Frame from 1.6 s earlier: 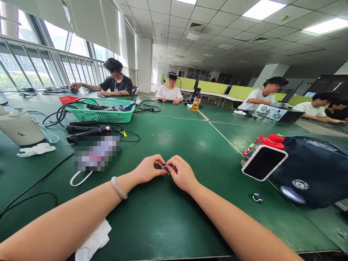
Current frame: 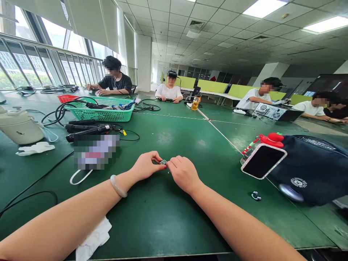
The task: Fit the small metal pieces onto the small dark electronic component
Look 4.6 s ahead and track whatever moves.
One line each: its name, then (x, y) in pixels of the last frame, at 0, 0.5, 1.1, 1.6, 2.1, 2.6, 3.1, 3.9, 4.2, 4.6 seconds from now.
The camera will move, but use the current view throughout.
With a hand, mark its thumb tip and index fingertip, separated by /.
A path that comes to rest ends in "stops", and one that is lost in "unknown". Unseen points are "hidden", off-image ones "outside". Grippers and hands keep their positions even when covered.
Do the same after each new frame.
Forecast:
small dark electronic component: (163, 162) (164, 161) (165, 163) (164, 164) (164, 165) (164, 166) (164, 165) (164, 166) (164, 166) (157, 154)
left hand: (166, 167)/(160, 164) (166, 165)/(161, 162) (167, 166)/(162, 163) (167, 166)/(163, 164) (167, 169)/(162, 165) (166, 169)/(162, 165) (166, 170)/(163, 165) (165, 171)/(162, 165) (166, 171)/(162, 166) (161, 156)/(158, 153)
right hand: (170, 165)/(171, 168) (171, 163)/(167, 161) (171, 167)/(170, 170) (171, 165)/(170, 168) (176, 167)/(175, 168) (174, 166)/(174, 169) (171, 166)/(171, 168) (170, 164)/(170, 167) (168, 165)/(169, 168) (176, 160)/(172, 160)

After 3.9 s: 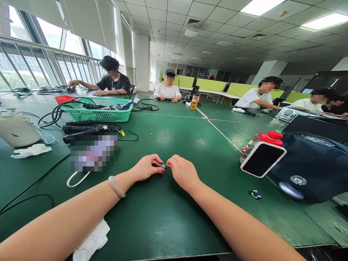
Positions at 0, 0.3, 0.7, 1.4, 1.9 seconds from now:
small dark electronic component: (163, 166) (163, 166) (156, 154) (162, 162) hidden
left hand: (164, 171)/(161, 166) (165, 172)/(161, 166) (160, 156)/(156, 153) (165, 162)/(166, 159) (145, 154)/(149, 151)
right hand: (170, 164)/(169, 167) (167, 165)/(168, 168) (175, 160)/(171, 160) (163, 166)/(166, 165) (165, 165)/(167, 164)

